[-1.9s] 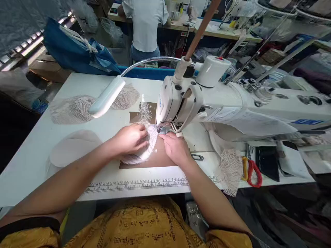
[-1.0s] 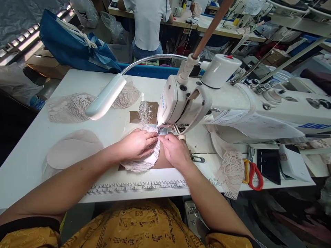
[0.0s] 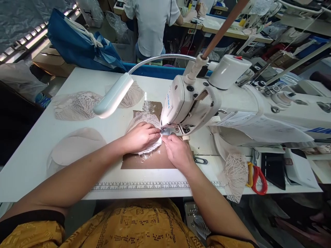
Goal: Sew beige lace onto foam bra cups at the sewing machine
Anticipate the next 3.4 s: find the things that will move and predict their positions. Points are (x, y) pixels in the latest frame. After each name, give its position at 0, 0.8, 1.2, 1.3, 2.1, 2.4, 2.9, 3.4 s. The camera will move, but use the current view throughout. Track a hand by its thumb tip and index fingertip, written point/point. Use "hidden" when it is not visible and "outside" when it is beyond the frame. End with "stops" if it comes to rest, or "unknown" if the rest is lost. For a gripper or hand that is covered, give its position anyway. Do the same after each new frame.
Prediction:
foam bra cup with beige lace: (144, 134) (143, 131) (143, 132) (143, 132) (142, 132) (141, 131) stops
left hand: (156, 139)/(161, 136) (156, 146)/(162, 140) (155, 144)/(161, 141) (155, 145)/(162, 141) (157, 147)/(162, 139) stops

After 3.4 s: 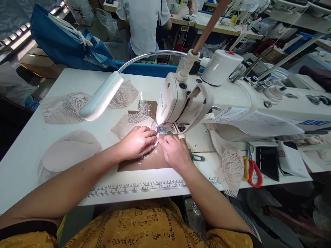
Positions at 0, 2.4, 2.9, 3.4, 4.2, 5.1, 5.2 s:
foam bra cup with beige lace: (133, 132) (121, 121) stops
foam bra cup with beige lace: (68, 154) (68, 154) (68, 154) (71, 174) (146, 167) (148, 167) (149, 166)
left hand: (155, 145)/(158, 140) (113, 104)/(108, 97) (92, 92)/(87, 83) (69, 155)/(75, 151) (147, 148)/(151, 140) (150, 141)/(143, 136) (151, 141)/(148, 137)
right hand: (164, 144)/(158, 140) (163, 142)/(156, 137) (163, 142)/(156, 137) (162, 142)/(156, 137) (157, 154)/(159, 158) (161, 155)/(156, 156) (160, 150)/(157, 146)

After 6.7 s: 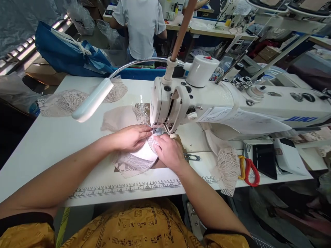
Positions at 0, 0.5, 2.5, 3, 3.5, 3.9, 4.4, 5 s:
left hand: (145, 141)/(153, 134) (149, 146)/(151, 142) (144, 144)/(150, 143) (143, 146)/(150, 143) (143, 146)/(150, 144) (145, 148)/(151, 146) (147, 151)/(151, 147) (146, 146)/(151, 145)

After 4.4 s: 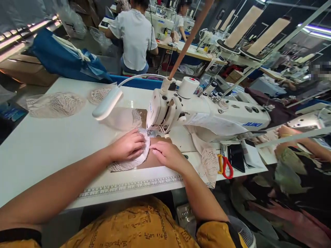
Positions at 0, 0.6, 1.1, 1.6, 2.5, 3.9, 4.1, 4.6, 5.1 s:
left hand: (143, 151)/(147, 148) (142, 147)/(146, 146) (142, 144)/(147, 141) (141, 142)/(140, 139) (132, 143)/(131, 140) (144, 145)/(149, 143) (142, 145)/(150, 142) (144, 143)/(149, 139) (144, 147)/(148, 144)
right hand: (155, 151)/(149, 150) (154, 148)/(146, 143) (154, 145)/(147, 139) (152, 147)/(146, 144) (158, 143)/(152, 140) (154, 145)/(147, 140) (154, 145)/(147, 140) (155, 145)/(148, 139) (153, 147)/(147, 143)

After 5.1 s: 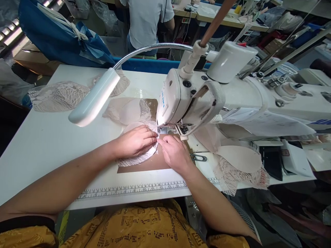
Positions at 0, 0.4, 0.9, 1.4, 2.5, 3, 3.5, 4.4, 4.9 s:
foam bra cup with beige lace: (138, 144) (138, 144) (141, 141) (141, 137) (141, 134) stops
left hand: (153, 146)/(158, 142) (154, 145)/(160, 139) (154, 141)/(159, 135) (154, 140)/(159, 133) (150, 139)/(145, 142) (148, 152)/(157, 142) (150, 150)/(156, 140) (148, 155)/(155, 152) (149, 155)/(155, 151)
right hand: (164, 145)/(157, 140) (165, 144)/(157, 140) (165, 140)/(158, 134) (165, 142)/(158, 136) (167, 144)/(157, 139) (167, 147)/(156, 140) (168, 143)/(158, 135) (165, 152)/(156, 152) (164, 152)/(155, 152)

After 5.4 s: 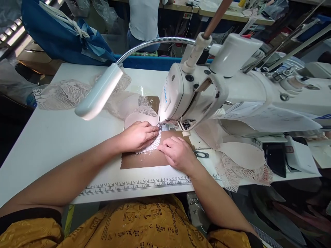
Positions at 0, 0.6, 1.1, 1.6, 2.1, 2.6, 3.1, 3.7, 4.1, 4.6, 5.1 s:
foam bra cup with beige lace: (143, 130) (142, 127) (142, 122) (141, 121) (141, 136) (143, 136) (141, 136) (140, 135) (139, 134) (140, 132) (139, 128)
left hand: (155, 141)/(162, 135) (154, 139)/(161, 135) (150, 134)/(160, 129) (151, 132)/(158, 126) (151, 162)/(152, 147) (152, 134)/(144, 138) (152, 134)/(145, 138) (148, 142)/(147, 142) (155, 144)/(158, 139) (157, 143)/(160, 133) (156, 140)/(159, 130)
right hand: (165, 149)/(159, 150) (168, 143)/(161, 142) (169, 139)/(160, 131) (169, 139)/(160, 133) (171, 139)/(163, 133) (164, 141)/(160, 130) (160, 139)/(159, 142) (162, 147)/(160, 150) (162, 148)/(160, 148) (163, 146)/(162, 147) (165, 143)/(160, 137)

